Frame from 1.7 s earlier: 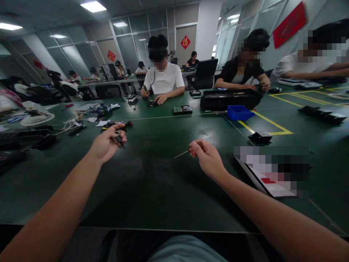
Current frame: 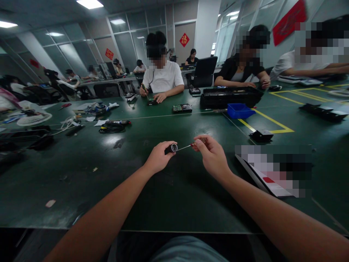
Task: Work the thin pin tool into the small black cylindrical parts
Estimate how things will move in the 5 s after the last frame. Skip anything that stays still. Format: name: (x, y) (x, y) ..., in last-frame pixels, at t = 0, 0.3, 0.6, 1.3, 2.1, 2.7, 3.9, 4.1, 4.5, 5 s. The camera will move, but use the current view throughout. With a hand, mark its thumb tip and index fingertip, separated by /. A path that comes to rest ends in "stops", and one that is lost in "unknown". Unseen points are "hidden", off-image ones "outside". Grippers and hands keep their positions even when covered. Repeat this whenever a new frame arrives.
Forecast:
small black cylindrical part: (172, 148) (172, 148) (172, 148) (172, 149) (174, 150) (173, 149) (171, 146) (170, 147) (175, 155) (161, 145)
left hand: (175, 153)/(178, 144) (175, 153)/(178, 143) (175, 153)/(178, 144) (176, 154)/(179, 144) (178, 155)/(180, 146) (176, 152)/(179, 143) (174, 151)/(175, 142) (175, 149)/(174, 142) (177, 156)/(180, 154) (168, 145)/(169, 146)
right hand: (196, 139)/(194, 140) (196, 140)/(194, 140) (194, 140)/(193, 143) (190, 146)/(190, 145) (195, 141)/(193, 140) (203, 135)/(200, 139) (197, 139)/(195, 142) stops

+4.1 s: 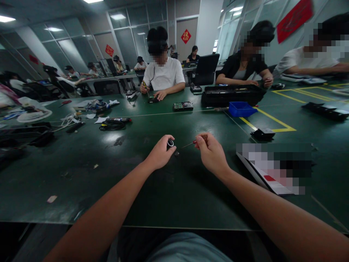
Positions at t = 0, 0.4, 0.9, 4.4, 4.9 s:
small black cylindrical part: (170, 144) (175, 153) (161, 143) hidden hidden
left hand: (175, 147)/(174, 140) (177, 154)/(180, 152) (168, 142)/(170, 143) unknown
right hand: (198, 136)/(195, 140) (198, 137)/(195, 140) (198, 137)/(195, 140) (192, 141)/(190, 145) (192, 141)/(190, 146)

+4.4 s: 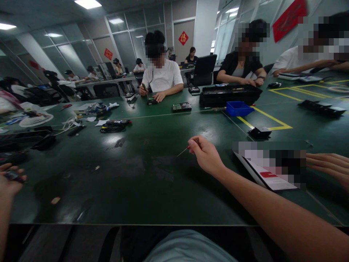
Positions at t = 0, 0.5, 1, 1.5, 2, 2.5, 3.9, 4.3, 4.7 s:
thin pin tool with red handle: (188, 148) (187, 148) (187, 149) (187, 149) (188, 151) (191, 140) (187, 144) stops
small black cylindrical part: hidden hidden (55, 145) (146, 133) (177, 149) (170, 144) (172, 146) stops
right hand: (190, 141)/(188, 145) (190, 141)/(188, 146) (189, 142)/(187, 146) (189, 141)/(188, 145) (187, 142)/(187, 148) (198, 135)/(195, 135) (187, 145)/(186, 143) (192, 139)/(188, 138) (193, 139)/(189, 140)

